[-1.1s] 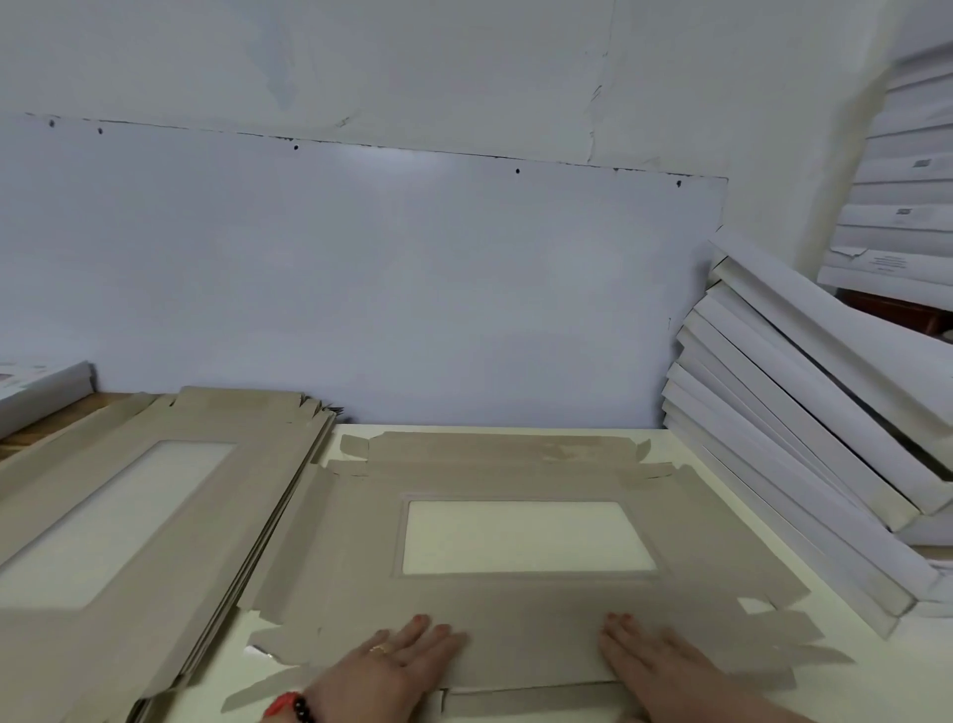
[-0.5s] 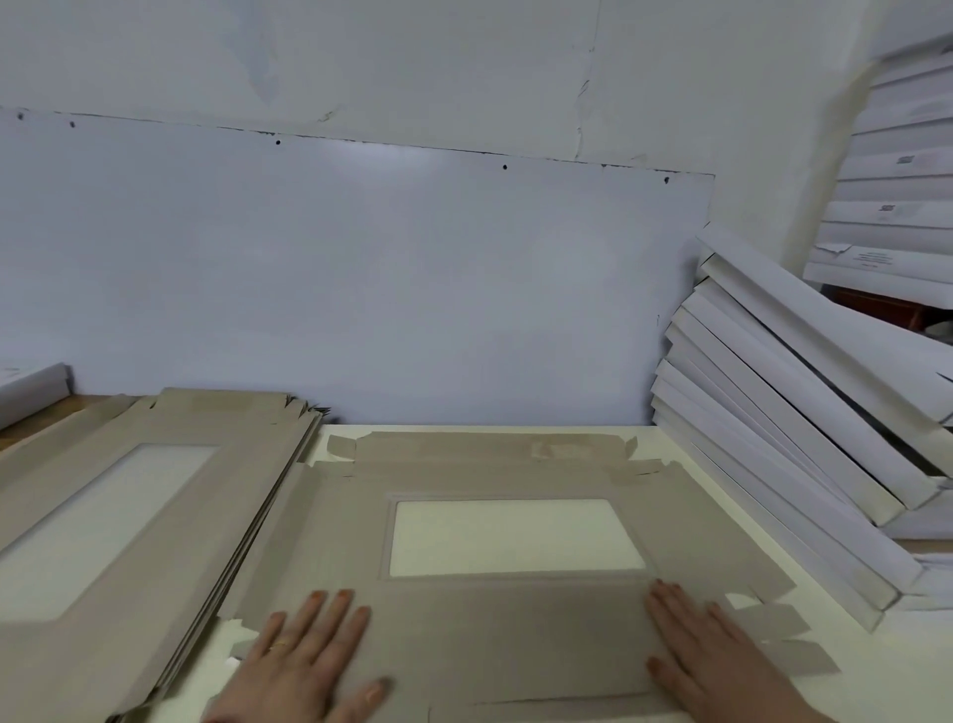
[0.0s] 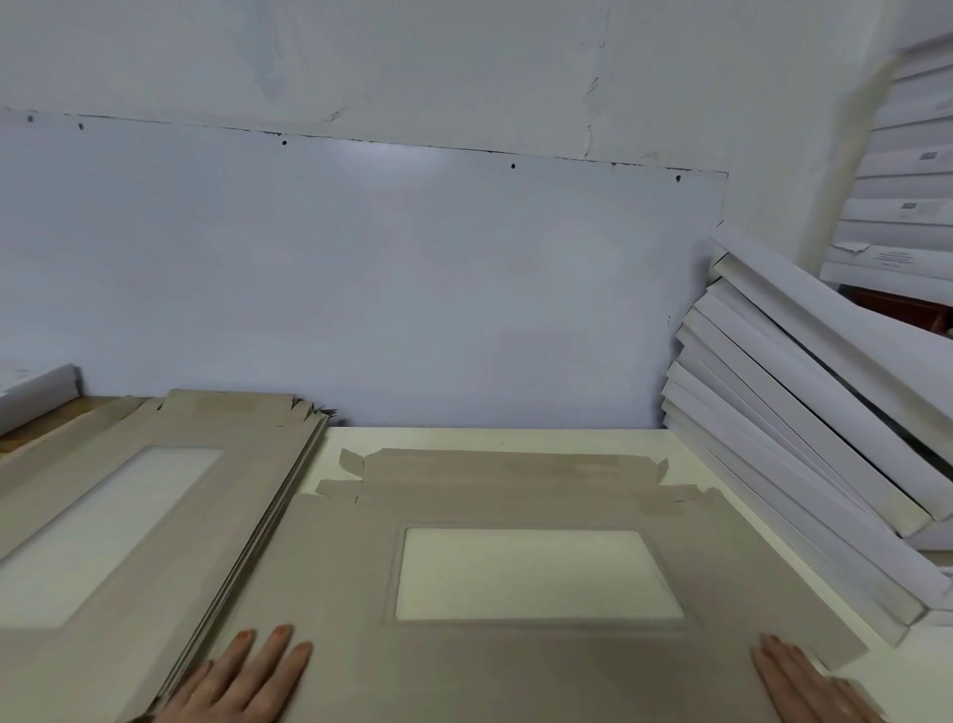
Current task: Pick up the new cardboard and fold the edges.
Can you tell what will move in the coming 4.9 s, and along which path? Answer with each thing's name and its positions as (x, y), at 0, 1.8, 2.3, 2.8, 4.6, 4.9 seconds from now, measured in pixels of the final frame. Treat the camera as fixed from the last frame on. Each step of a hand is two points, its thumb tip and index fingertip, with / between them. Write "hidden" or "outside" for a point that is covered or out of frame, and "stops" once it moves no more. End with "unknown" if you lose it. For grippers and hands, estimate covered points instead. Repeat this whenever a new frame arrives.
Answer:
brown cardboard box blank with window: (533, 572) hidden (535, 648) (525, 636) hidden (522, 559)

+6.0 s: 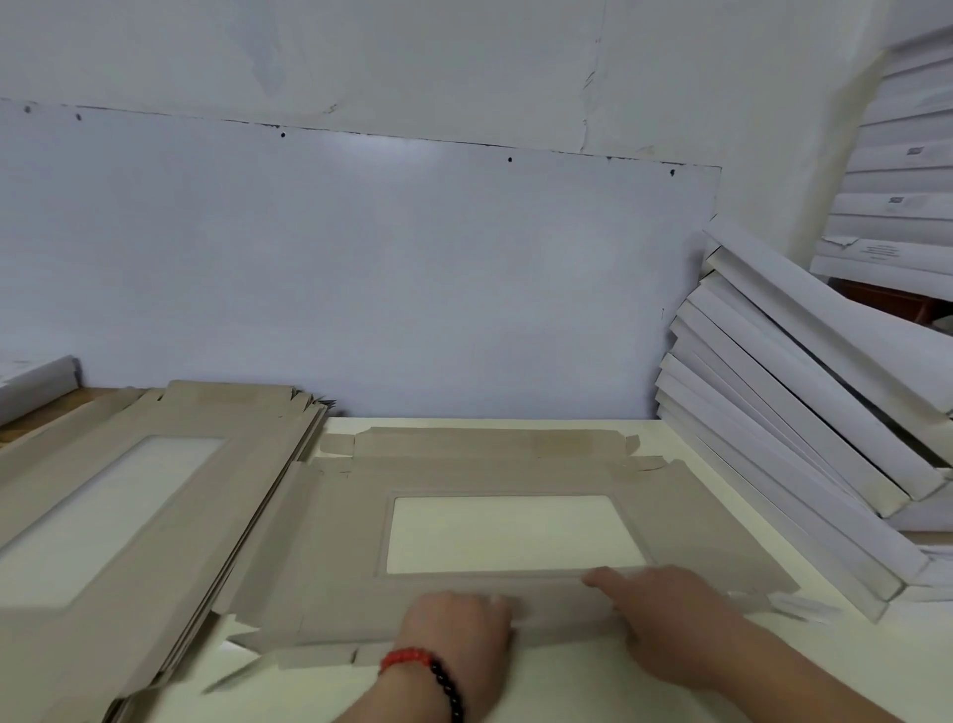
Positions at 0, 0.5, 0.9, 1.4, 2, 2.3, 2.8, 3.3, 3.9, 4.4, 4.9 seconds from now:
left hand: (502, 623)/(496, 607) (391, 567)/(387, 549) (401, 550)/(386, 563) (492, 605)/(472, 535) (409, 621)/(399, 547) (357, 607)/(350, 529) (383, 583)/(347, 506) (429, 625)/(404, 561) (424, 599)/(405, 588) (412, 590)/(428, 561) (455, 619)/(459, 608)
right hand: (624, 611)/(574, 568) (600, 569)/(609, 553) (611, 557)/(612, 542) (496, 582)/(500, 584) (603, 606)/(606, 557) (667, 597)/(671, 536) (715, 561)/(713, 523) (589, 560)/(594, 515) (608, 602)/(604, 554) (611, 597)/(579, 539) (614, 714)/(574, 643)

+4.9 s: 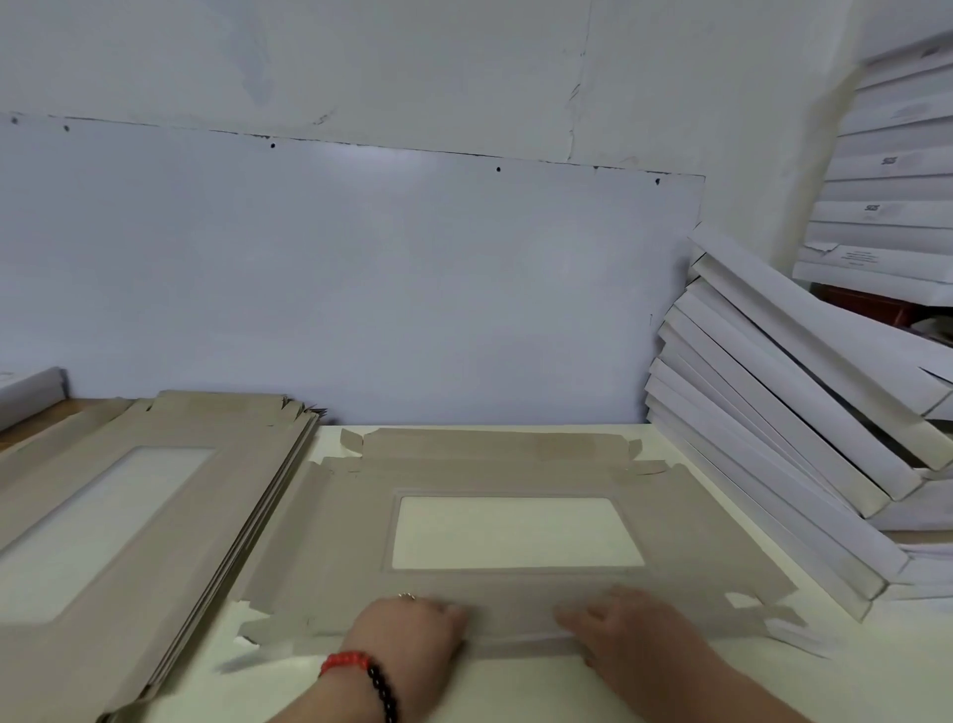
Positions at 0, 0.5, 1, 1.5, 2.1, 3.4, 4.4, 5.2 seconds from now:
left hand: (446, 627)/(451, 615) (403, 618)/(396, 613) (328, 610)/(317, 606) (374, 655)/(383, 624) (398, 661)/(410, 587) (364, 577)/(370, 566) (353, 587)/(357, 585) (359, 579)/(351, 595)
right hand: (605, 719)/(565, 648) (579, 615)/(564, 578) (662, 619)/(654, 569) (607, 657)/(594, 617) (590, 674)/(588, 594) (676, 583)/(682, 590) (698, 602)/(704, 612) (697, 590)/(687, 609)

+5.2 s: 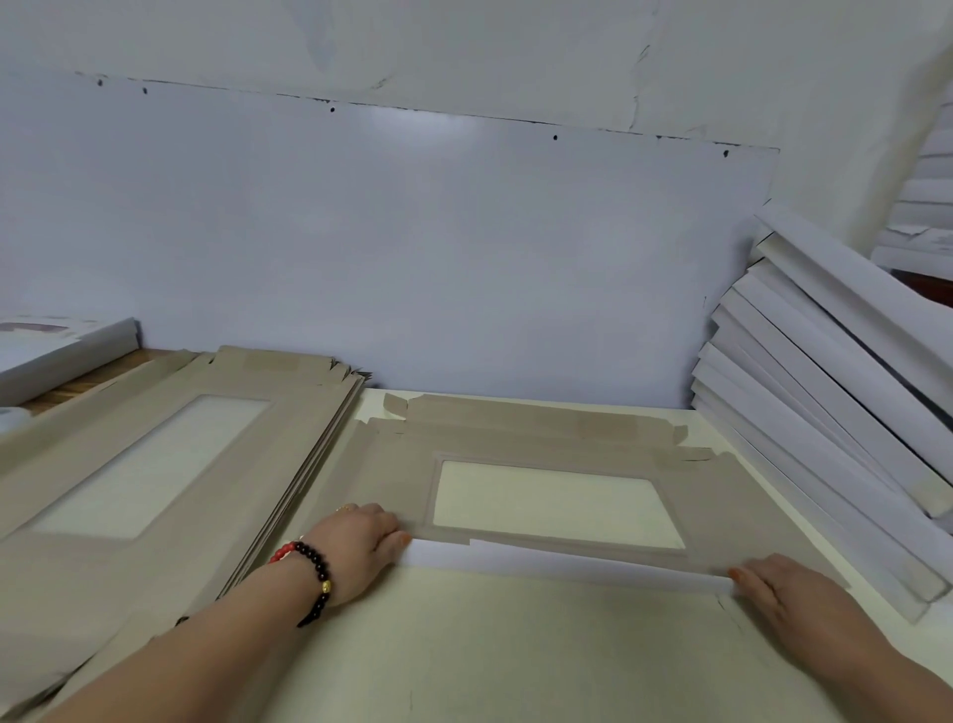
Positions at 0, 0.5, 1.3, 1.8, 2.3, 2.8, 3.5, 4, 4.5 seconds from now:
brown cardboard box blank with window: (554, 504) (553, 503) (553, 504) (549, 500) (550, 496) (551, 497) (559, 503) (567, 516) (575, 514)
left hand: (402, 528)/(394, 543) (403, 546)/(384, 564) (411, 529)/(399, 521) (501, 563)/(488, 507) (518, 598)/(497, 530) (412, 574)/(398, 513) (386, 531)/(359, 481) (551, 560)/(504, 523) (486, 557)/(494, 506)
right hand: (738, 573)/(725, 590) (737, 581)/(736, 604) (720, 558)/(725, 580) (601, 562)/(607, 512) (604, 585)/(598, 524) (706, 593)/(715, 530) (731, 584)/(768, 606) unknown

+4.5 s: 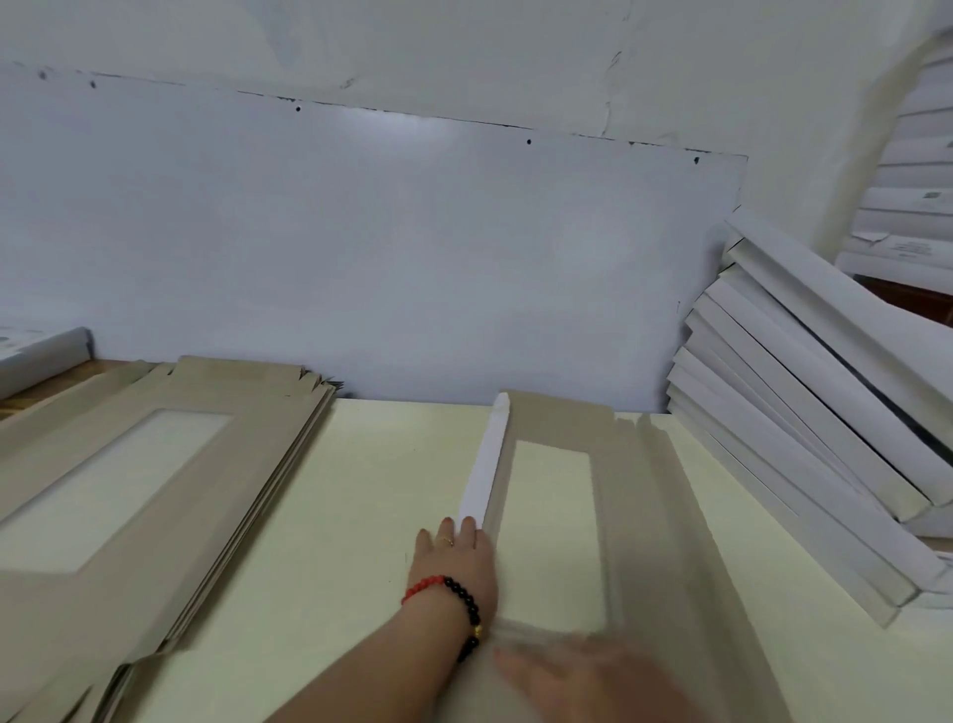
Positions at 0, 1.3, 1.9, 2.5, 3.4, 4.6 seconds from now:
brown cardboard box blank with window: (552, 529) (513, 555) (521, 557) (530, 552) stops
left hand: (462, 577)/(470, 521) (535, 697)/(519, 601) (439, 661)/(433, 660) (447, 591)/(432, 590) (455, 577)/(449, 522) (429, 550)/(410, 536)
right hand: (500, 625)/(455, 620) (582, 699)/(544, 602) (615, 710)/(576, 652) (596, 607)/(623, 593) (602, 598)/(598, 540) (659, 595)/(673, 596)

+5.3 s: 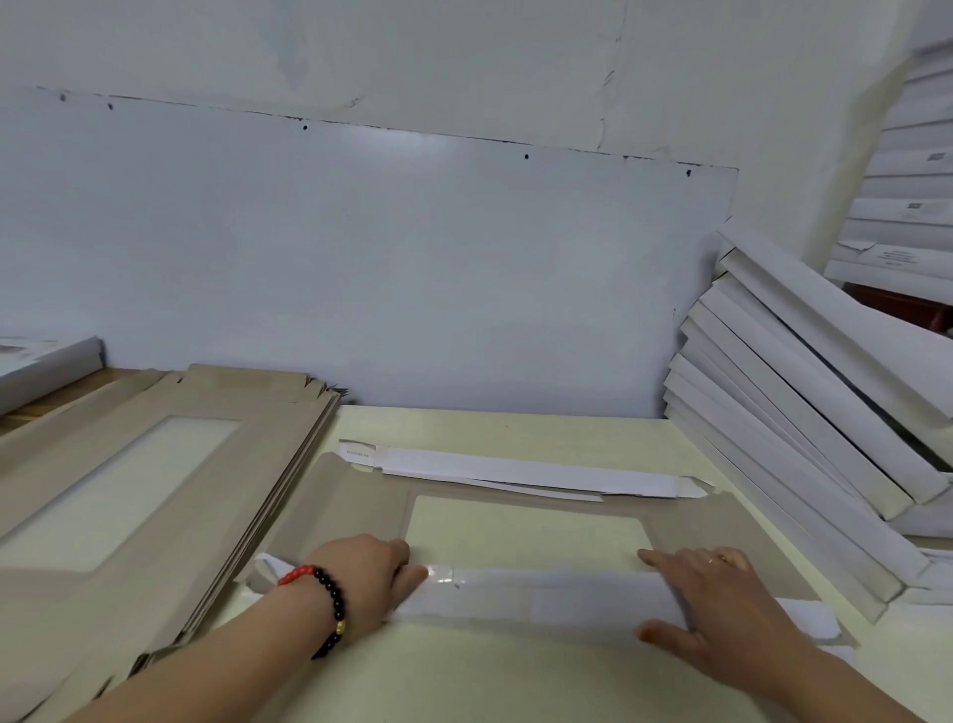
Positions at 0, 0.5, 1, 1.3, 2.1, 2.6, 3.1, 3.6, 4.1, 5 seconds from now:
brown cardboard box blank with window: (533, 547) (531, 546) (527, 530) (523, 522) (524, 523) stops
left hand: (424, 560)/(395, 571) (446, 603)/(436, 588) (497, 574)/(488, 540) (488, 571)/(481, 529) (392, 566)/(390, 518) (416, 615)/(401, 563) (412, 606)/(399, 604) (434, 564)/(428, 573) (502, 595)/(486, 551) (452, 549)/(449, 506)
right hand: (635, 626)/(630, 543) (606, 669)/(606, 620) (521, 595)/(517, 545) (510, 585)/(504, 538) (687, 579)/(683, 536) (681, 606)/(677, 577) (663, 596)/(648, 589) (609, 576)/(588, 561) (523, 581)/(522, 530) (558, 582)/(558, 540)

